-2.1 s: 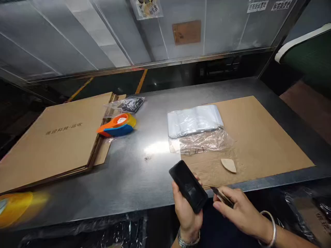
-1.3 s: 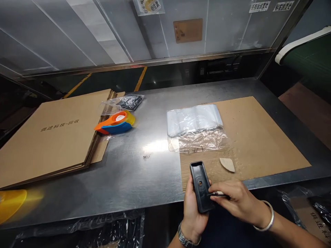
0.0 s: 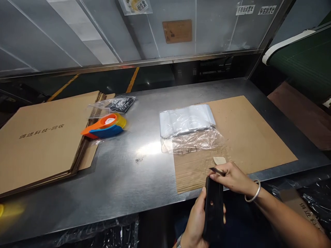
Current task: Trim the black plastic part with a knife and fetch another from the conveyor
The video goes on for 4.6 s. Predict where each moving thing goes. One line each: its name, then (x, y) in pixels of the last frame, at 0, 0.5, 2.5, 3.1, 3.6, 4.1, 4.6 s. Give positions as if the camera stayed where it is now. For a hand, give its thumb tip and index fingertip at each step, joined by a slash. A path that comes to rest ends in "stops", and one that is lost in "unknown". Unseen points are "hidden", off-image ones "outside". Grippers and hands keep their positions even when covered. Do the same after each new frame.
black plastic part: (214, 209) (211, 205) (204, 195) (201, 194) (209, 201) (202, 193) (199, 201)
metal utility knife: (218, 172) (219, 174) (214, 181) (236, 186) (225, 179) (226, 215) (236, 202)
left hand: (205, 186)/(221, 204) (201, 186)/(214, 193) (194, 191)/(201, 186) (193, 180)/(207, 186) (200, 182)/(217, 191) (186, 182)/(195, 172) (187, 189)/(200, 176)
right hand: (211, 174)/(219, 183) (212, 178)/(220, 188) (206, 188)/(214, 190) (223, 181)/(219, 178) (214, 178)/(209, 172) (218, 208)/(212, 198) (229, 213)/(218, 189)

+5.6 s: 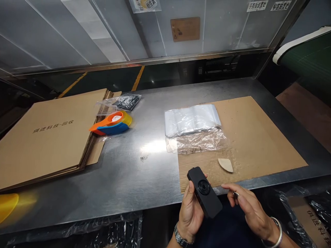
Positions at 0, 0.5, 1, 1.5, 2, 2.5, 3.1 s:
black plastic part: (204, 192) (207, 195) (207, 195) (207, 195) (209, 195) (211, 196) (212, 195)
metal utility knife: (235, 195) (227, 191) (223, 194) (221, 193) (226, 188) (228, 191) (236, 189)
left hand: (192, 180)/(200, 175) (205, 191)/(195, 172) (210, 198)/(195, 178) (211, 197)/(196, 179) (214, 199)/(200, 180) (216, 201)/(201, 182) (219, 203)/(205, 182)
right hand: (239, 195)/(223, 187) (228, 200)/(219, 186) (223, 200)/(217, 196) (223, 200)/(216, 195) (224, 194)/(221, 199) (223, 197)/(217, 194) (218, 197)/(217, 192)

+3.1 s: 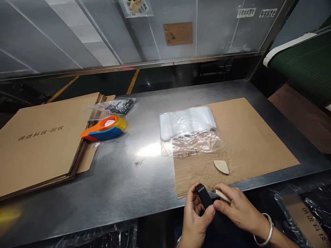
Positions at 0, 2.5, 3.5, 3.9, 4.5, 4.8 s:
black plastic part: (206, 199) (196, 170) (196, 170) (196, 170) (196, 170) (200, 176)
metal utility knife: (222, 196) (247, 161) stops
clear plastic bag: hidden hidden (205, 142) (199, 150) (181, 158) (182, 164)
left hand: (214, 207)/(200, 185) (198, 135)/(196, 126) (195, 145)/(199, 140) (198, 159)/(198, 168) (170, 172)/(171, 167) (175, 178)/(175, 171)
right hand: (213, 201)/(212, 195) (198, 130)/(197, 132) (211, 144)/(211, 147) (204, 160)/(206, 161) (207, 169)/(206, 169) (208, 178)/(209, 183)

